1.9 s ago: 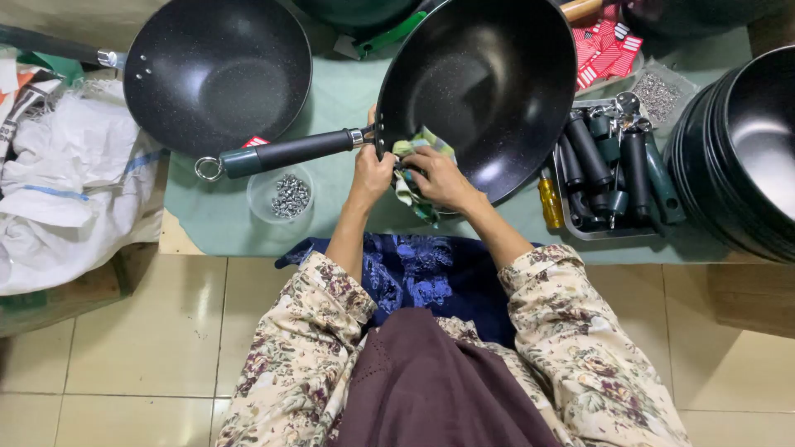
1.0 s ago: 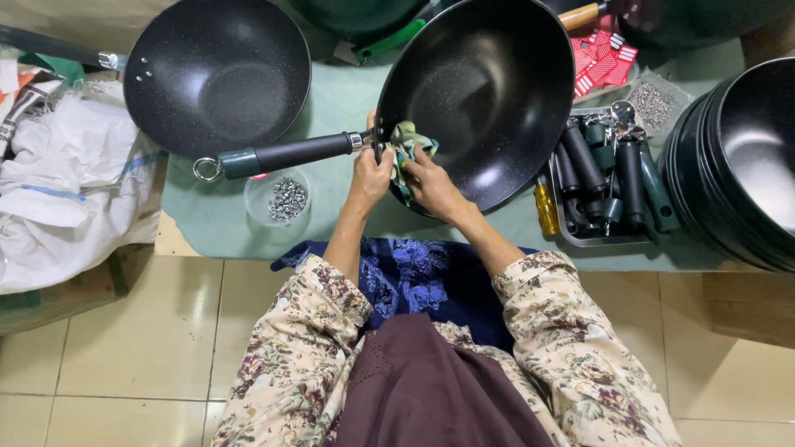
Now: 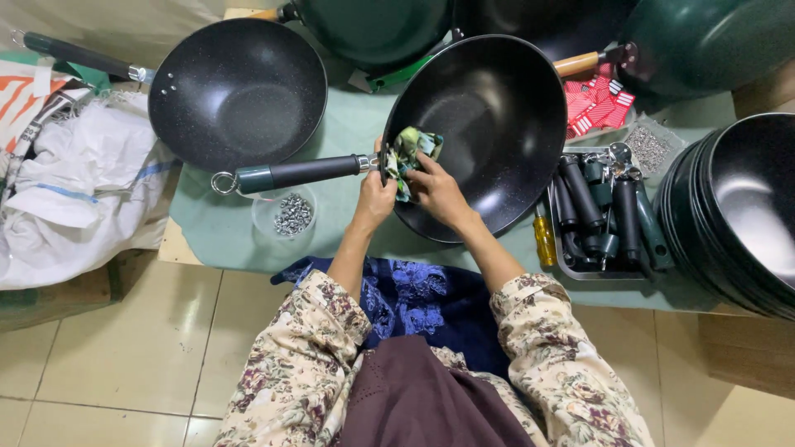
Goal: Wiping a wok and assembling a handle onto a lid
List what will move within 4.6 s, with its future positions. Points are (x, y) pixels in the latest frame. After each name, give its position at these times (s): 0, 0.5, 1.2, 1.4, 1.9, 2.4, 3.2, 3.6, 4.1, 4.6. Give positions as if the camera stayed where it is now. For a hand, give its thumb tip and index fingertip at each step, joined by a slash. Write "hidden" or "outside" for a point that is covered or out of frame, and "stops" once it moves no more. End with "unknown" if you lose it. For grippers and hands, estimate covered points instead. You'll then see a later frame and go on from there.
green patterned cloth: (411, 156) (480, 139) (509, 149) (526, 100) (413, 130) (494, 33) (332, 133) (324, 142) (416, 170) (447, 92)
right hand: (413, 186)/(404, 173) (457, 168)/(472, 137) (475, 182)/(497, 146) (486, 127)/(515, 95) (409, 166)/(400, 140) (481, 81)/(497, 32) (337, 180)/(312, 168) (338, 184)/(315, 181) (425, 200)/(411, 183) (424, 128)/(440, 95)

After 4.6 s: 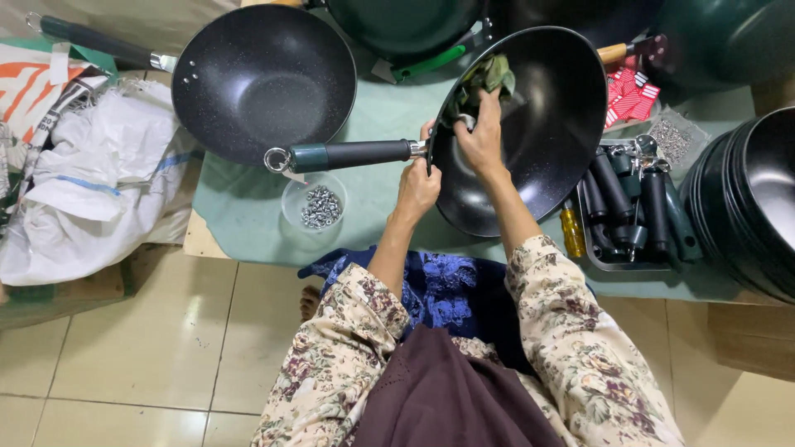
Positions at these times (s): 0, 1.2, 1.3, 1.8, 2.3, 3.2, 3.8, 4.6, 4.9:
black wok with long handle: (518, 130) (511, 125) (511, 128) (510, 126) (509, 126) (510, 125) (508, 131) (504, 130) (497, 127)
green patterned cloth: (484, 84) (466, 182) (494, 186) (474, 141) (516, 113) (475, 178) (455, 98) (530, 111) (483, 181)
right hand: (458, 122)/(478, 87) (461, 210)/(464, 197) (491, 212)/(494, 198) (464, 165)/(469, 144) (498, 124)/(517, 102) (462, 200)/(472, 178) (444, 130)/(442, 105) (524, 146)/(518, 126) (507, 209)/(482, 196)

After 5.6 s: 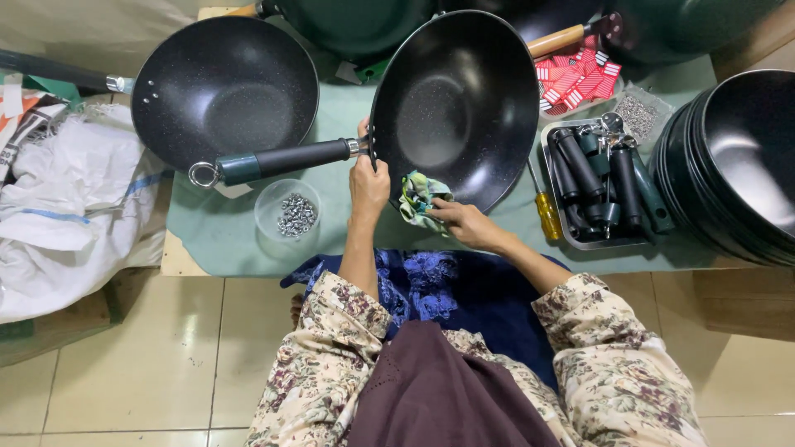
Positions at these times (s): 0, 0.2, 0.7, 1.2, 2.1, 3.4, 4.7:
black wok with long handle: (455, 117) (452, 114) (448, 115) (447, 116) (451, 116) (443, 117) (241, 108)
green patterned cloth: (424, 201) (439, 203) (405, 176) (449, 154) (477, 196) (511, 220) (511, 220)
left hand: (379, 152)/(377, 163) (375, 158)/(374, 168) (373, 152)/(371, 162) (372, 159)/(371, 168) (373, 157)/(372, 166) (368, 157)/(369, 162) (185, 174)/(181, 174)
right hand: (451, 227)/(425, 211) (470, 227)/(443, 218) (407, 202)/(396, 175) (436, 168)/(444, 148) (491, 214)/(478, 205) (504, 181)/(515, 162) (353, 153)/(360, 122)

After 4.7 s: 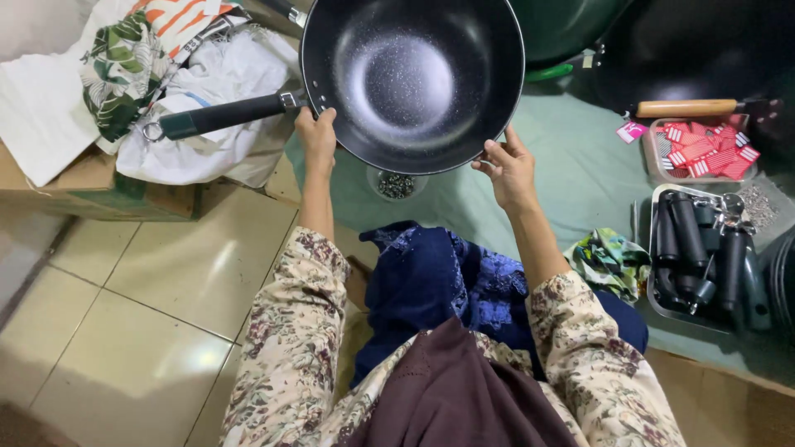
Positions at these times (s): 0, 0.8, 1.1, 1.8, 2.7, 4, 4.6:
black wok with long handle: (411, 68) (384, 43) (381, 47) (379, 42) (374, 54) stops
left hand: (332, 110)/(326, 110) (314, 76)/(306, 74) (314, 77)/(306, 77) (312, 73)/(307, 72) (321, 96)/(301, 91) (789, 281)/outside outside
right hand: (486, 142)/(501, 117) (449, 96)/(460, 78) (442, 99)/(453, 81) (439, 97)/(458, 80) (472, 137)/(480, 119) outside outside

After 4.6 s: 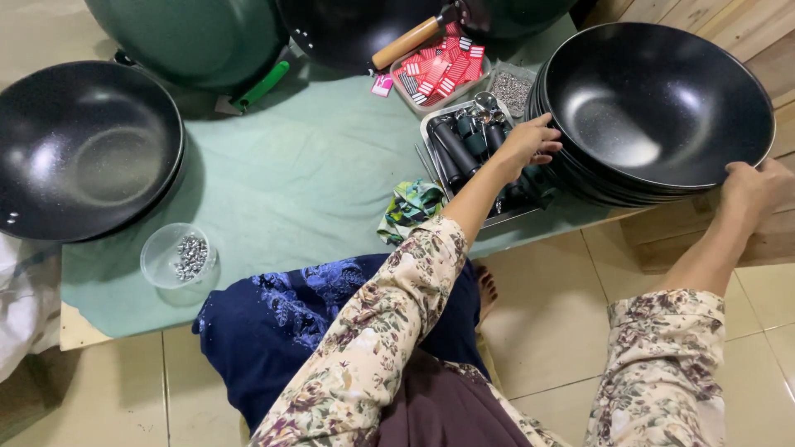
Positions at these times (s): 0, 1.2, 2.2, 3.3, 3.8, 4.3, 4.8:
handleless green wok with black interior: (658, 106) (537, 95) (392, 165) (273, 129) (302, 158) (305, 156) (305, 149)
left hand: (556, 133)/(548, 114) (433, 157)/(421, 136) (373, 260)/(365, 231) (247, 195)/(261, 188) (258, 201)/(278, 194) (257, 190)/(280, 188) (260, 186)/(281, 180)
right hand: (728, 164)/(738, 165) (642, 136)/(648, 137) (485, 135)/(487, 134) (333, 165)/(336, 134) (359, 187)/(370, 160) (355, 194)/(363, 159) (349, 199)/(379, 164)

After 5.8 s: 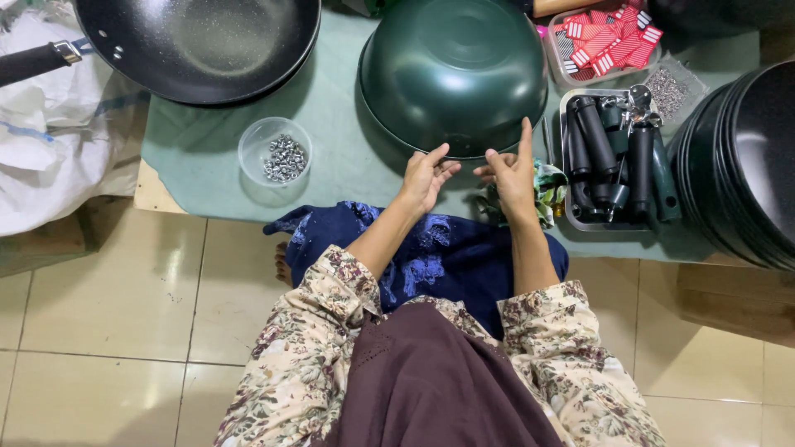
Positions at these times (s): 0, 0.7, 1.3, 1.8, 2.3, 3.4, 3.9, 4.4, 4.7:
handleless green wok with black interior: (453, 75) (458, 66) (460, 55) stops
clear plastic cup of fasteners: (275, 153) (275, 153) (277, 155) (357, 158) (500, 151) (515, 139) stops
left hand: (446, 145)/(437, 150) (448, 137)/(445, 140) (447, 130)/(449, 124) (435, 123)/(443, 115) (431, 125)/(438, 118) (424, 127)/(424, 118) (419, 127)/(420, 120) (427, 125)/(422, 130) (427, 125)/(418, 135)
right hand: (491, 152)/(528, 122) (489, 160)/(486, 155) (316, 176)/(292, 170) (392, 168)/(398, 171) (503, 181)/(509, 176) (632, 129)/(635, 119) (639, 85)/(647, 74) (636, 91)/(642, 81) (638, 90)/(644, 82)

